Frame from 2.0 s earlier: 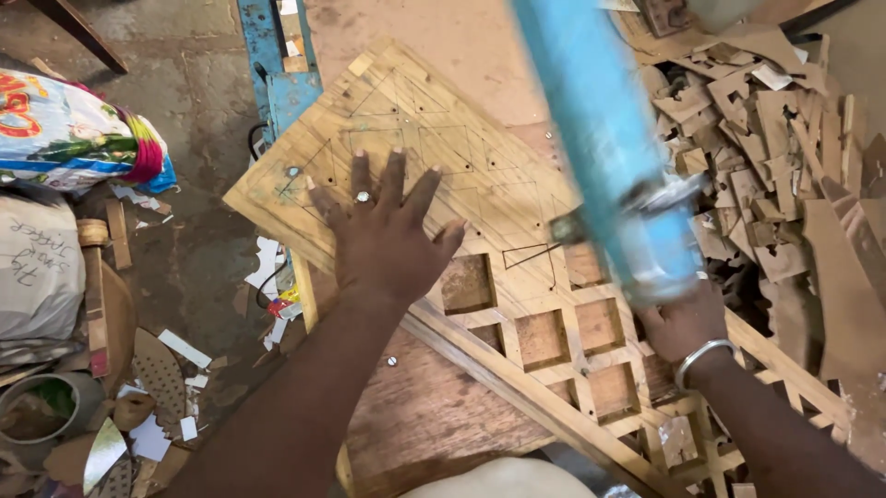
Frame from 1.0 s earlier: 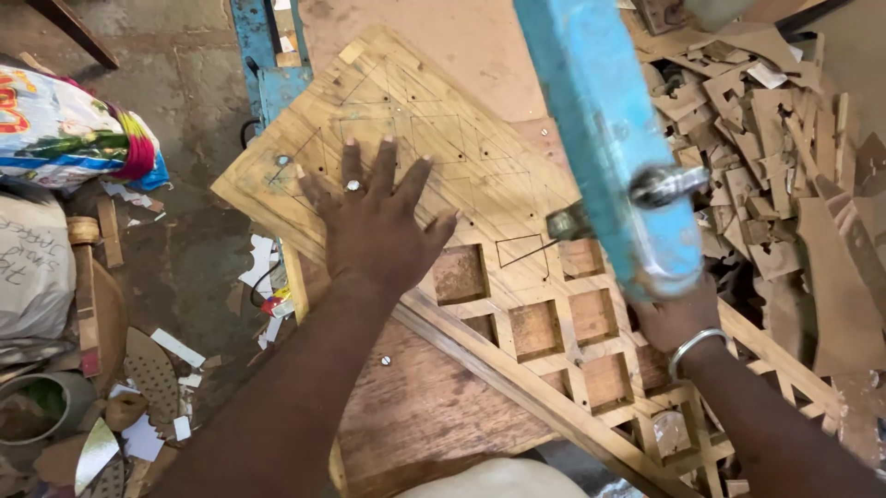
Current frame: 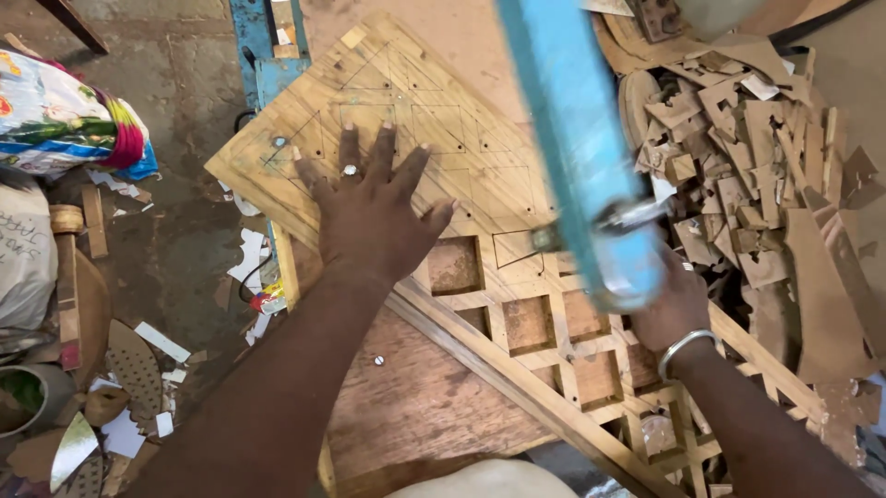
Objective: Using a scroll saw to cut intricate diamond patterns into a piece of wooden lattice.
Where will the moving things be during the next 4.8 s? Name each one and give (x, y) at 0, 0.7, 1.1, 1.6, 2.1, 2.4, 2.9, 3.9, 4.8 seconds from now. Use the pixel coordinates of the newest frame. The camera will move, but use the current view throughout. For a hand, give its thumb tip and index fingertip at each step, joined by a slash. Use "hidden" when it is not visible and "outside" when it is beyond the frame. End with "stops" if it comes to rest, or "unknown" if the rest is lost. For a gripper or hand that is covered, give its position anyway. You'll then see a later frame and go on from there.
wooden lattice panel: (561, 340) (565, 335) (565, 333) (563, 329) (560, 324) (558, 319) (563, 315) (525, 233) (523, 253)
left hand: (449, 207)/(423, 143) (453, 200)/(424, 141) (451, 198)/(422, 140) (449, 194)/(421, 133) (448, 188)/(417, 131) (446, 188)/(416, 132) (447, 185)/(422, 128) (465, 175)/(436, 131) (453, 163)/(398, 121)
right hand: (630, 288)/(632, 254) (624, 280)/(642, 253) (619, 286)/(641, 227) (607, 296)/(651, 233) (618, 276)/(641, 243) (629, 269)/(634, 214) (625, 269)/(637, 225) (600, 252)/(606, 210) (596, 229)/(617, 180)

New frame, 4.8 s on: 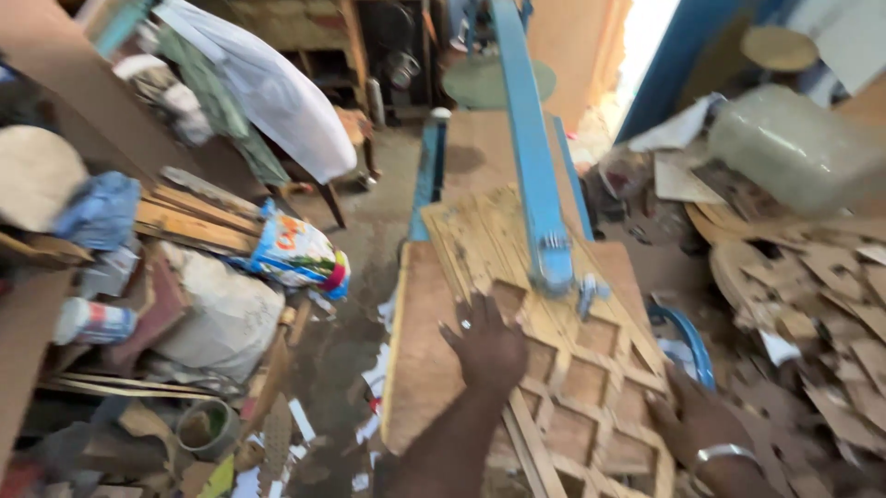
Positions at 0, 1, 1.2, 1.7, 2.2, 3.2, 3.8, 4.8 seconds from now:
wooden lattice panel: (579, 409) (572, 426) (561, 430) (522, 431) (460, 421) (489, 461) (497, 476) (494, 477)
left hand: (518, 327)/(486, 299) (508, 307)/(491, 277) (510, 303)/(496, 271) (512, 295)/(500, 263) (516, 294)/(499, 264) (495, 358)/(471, 317) (491, 355)/(472, 315) (487, 358)/(469, 316)
right hand: (651, 403)/(672, 364) (660, 458)/(678, 410) (644, 483)/(670, 433) outside/(562, 489) unknown

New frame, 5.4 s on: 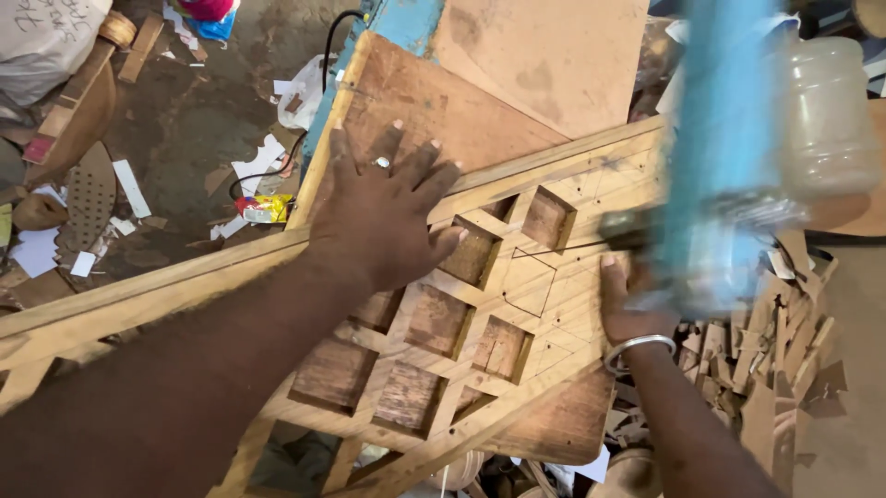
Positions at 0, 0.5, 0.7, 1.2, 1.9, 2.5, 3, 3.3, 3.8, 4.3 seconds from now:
wooden lattice panel: (393, 343) (399, 340) (399, 338) (401, 335) (401, 332) (405, 328) (406, 326) (407, 325) (409, 320) (409, 314)
left hand: (454, 234)/(450, 159) (455, 232)/(452, 155) (456, 228)/(451, 155) (458, 226)/(453, 153) (459, 222)/(452, 149) (463, 220)/(454, 147) (464, 216)/(454, 145) (466, 212)/(458, 141) (466, 211)/(460, 138) (469, 205)/(459, 133)
right hand: (607, 262)/(655, 255) (611, 261)/(644, 259) (612, 259)/(652, 255) (616, 251)/(649, 240) (622, 248)/(637, 247) (624, 242)/(636, 239) (618, 240)/(652, 217) (641, 267)/(638, 214) (609, 241)/(642, 212) (628, 241)/(646, 210)

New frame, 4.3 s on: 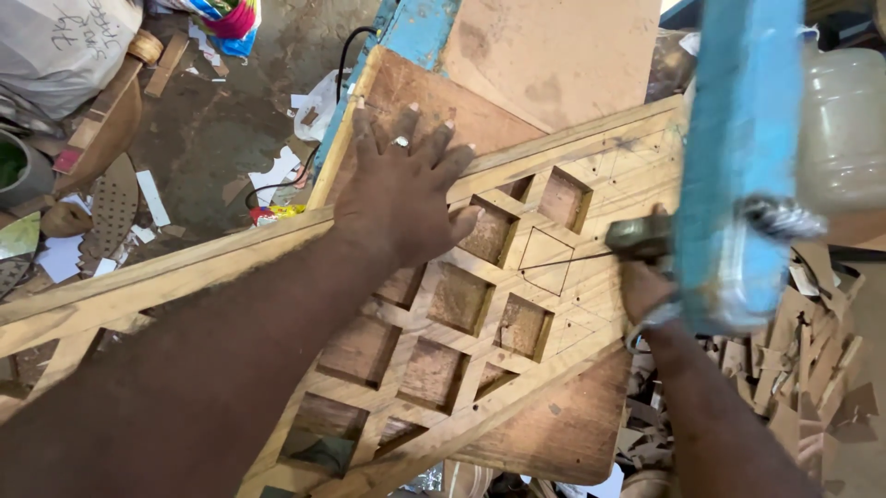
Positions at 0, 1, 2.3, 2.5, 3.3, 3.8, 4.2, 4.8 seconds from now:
wooden lattice panel: (413, 321) (411, 301) (366, 280) (366, 255) (418, 239) stops
left hand: (473, 211)/(465, 139) (481, 208)/(474, 140) (492, 262)/(495, 197) (484, 265)/(495, 198) (507, 253)/(535, 201) (524, 233)/(548, 178) stops
right hand: (634, 251)/(652, 221) (610, 272)/(648, 239) (668, 327)/(713, 310) (653, 370)/(702, 359) outside outside outside outside

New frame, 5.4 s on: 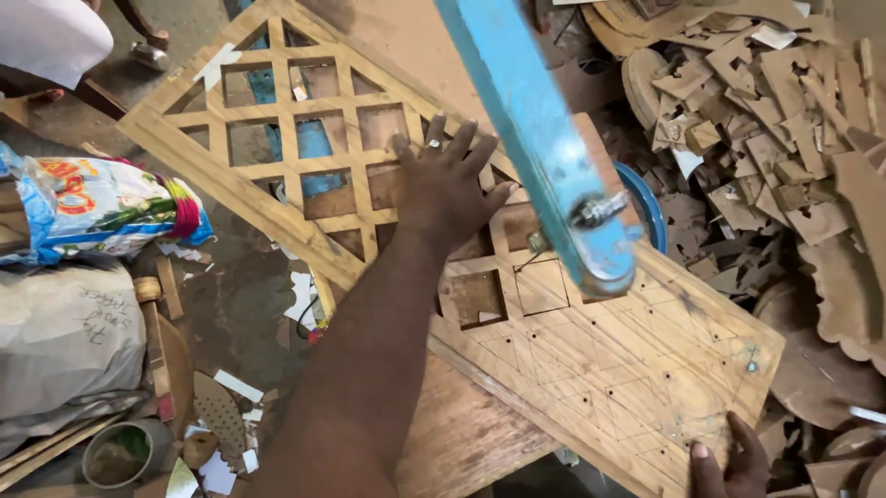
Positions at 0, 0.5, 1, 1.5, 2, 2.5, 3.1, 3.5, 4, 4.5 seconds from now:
left hand: (510, 187)/(491, 133) (509, 195)/(489, 143) (514, 193)/(493, 143) (514, 190)/(491, 140) (507, 195)/(489, 143) (517, 198)/(488, 146) (513, 198)/(485, 152) (513, 195)/(485, 152) (509, 194)/(485, 150) (501, 204)/(479, 156)
right hand: (703, 443)/(736, 423) (712, 442)/(739, 432) (715, 443)/(751, 420) (713, 432)/(744, 419) (701, 442)/(737, 425) (702, 444)/(730, 429) (702, 441)/(728, 422) (701, 439)/(727, 422) (693, 433)/(721, 413) (699, 432)/(725, 412)

